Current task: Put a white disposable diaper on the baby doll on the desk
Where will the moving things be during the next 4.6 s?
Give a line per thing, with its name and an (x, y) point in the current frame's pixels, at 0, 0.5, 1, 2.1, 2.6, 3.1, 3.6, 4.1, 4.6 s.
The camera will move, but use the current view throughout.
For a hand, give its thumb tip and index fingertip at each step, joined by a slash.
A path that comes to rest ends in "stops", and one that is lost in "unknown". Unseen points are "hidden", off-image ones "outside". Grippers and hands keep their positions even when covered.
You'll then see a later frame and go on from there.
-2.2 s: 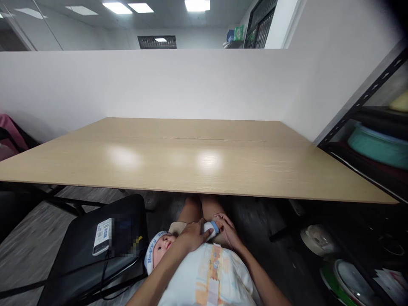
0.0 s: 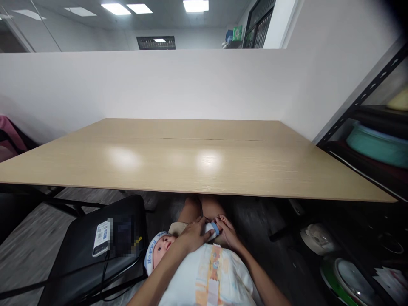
left hand: (213, 231)/(211, 223) (214, 232)/(213, 224) (213, 234)/(214, 224) (213, 234)/(215, 224) (213, 233)/(214, 224) (213, 233)/(214, 223) (213, 233)/(214, 223) (211, 230)/(210, 222) (207, 225)/(207, 224)

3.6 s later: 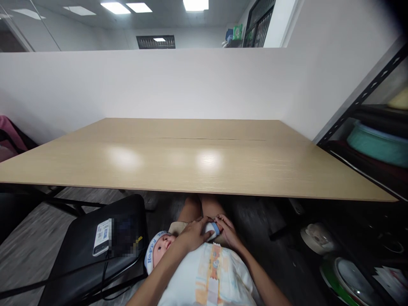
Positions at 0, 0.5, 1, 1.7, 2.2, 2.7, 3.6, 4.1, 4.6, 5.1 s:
baby doll in white outfit: (188, 271) (188, 271) (188, 270) (188, 270) (188, 270) (188, 270) (198, 252) stops
left hand: (213, 233)/(214, 222) (211, 230)/(210, 222) (207, 224)/(207, 223) (206, 219)/(206, 220) (211, 226)/(207, 220) (210, 233)/(206, 221) (214, 299)/(222, 278) (204, 297)/(207, 292) (208, 261)/(209, 253) (219, 297)/(226, 273)
right hand: (217, 218)/(217, 219) (217, 219)/(216, 215) (218, 233)/(216, 210) (215, 228)/(218, 210) (217, 224)/(220, 210) (218, 223)/(220, 211) (214, 244)/(215, 249) (215, 233)/(217, 242) (214, 241)/(217, 248) (220, 226)/(223, 235)

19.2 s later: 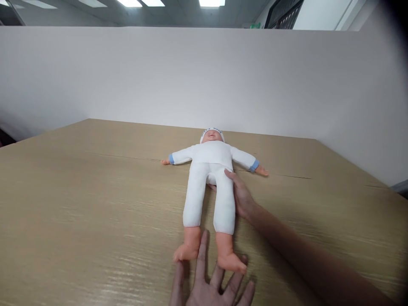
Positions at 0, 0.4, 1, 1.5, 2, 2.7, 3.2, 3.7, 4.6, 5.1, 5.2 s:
right hand: (224, 169)/(215, 167) (225, 166)/(215, 164) (222, 193)/(222, 178) (222, 191)/(222, 174) (222, 191)/(222, 174) (236, 224)/(239, 202) outside outside (267, 276)/(269, 254) outside/(190, 296) outside/(188, 296)

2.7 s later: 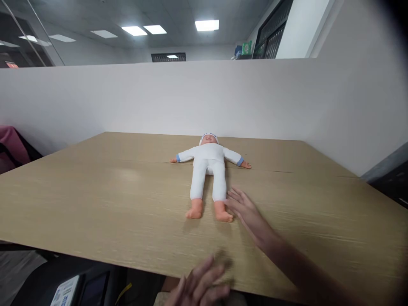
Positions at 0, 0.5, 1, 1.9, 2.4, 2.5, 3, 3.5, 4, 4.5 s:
baby doll in white outfit: (208, 162) (208, 162) (208, 162) (208, 162) (208, 162) (208, 162) (208, 162) (209, 160) (211, 155) (211, 152)
white disposable diaper: hidden outside outside (217, 282) (204, 271) (204, 270) (206, 265) (202, 250) (205, 227) (203, 217)
right hand: (225, 200)/(230, 188) outside outside (246, 231)/(249, 219) (197, 283)/(195, 241) (196, 283)/(193, 241) (196, 282)/(194, 240) (197, 251)/(192, 221) (194, 204)/(193, 188) (194, 192)/(193, 178)

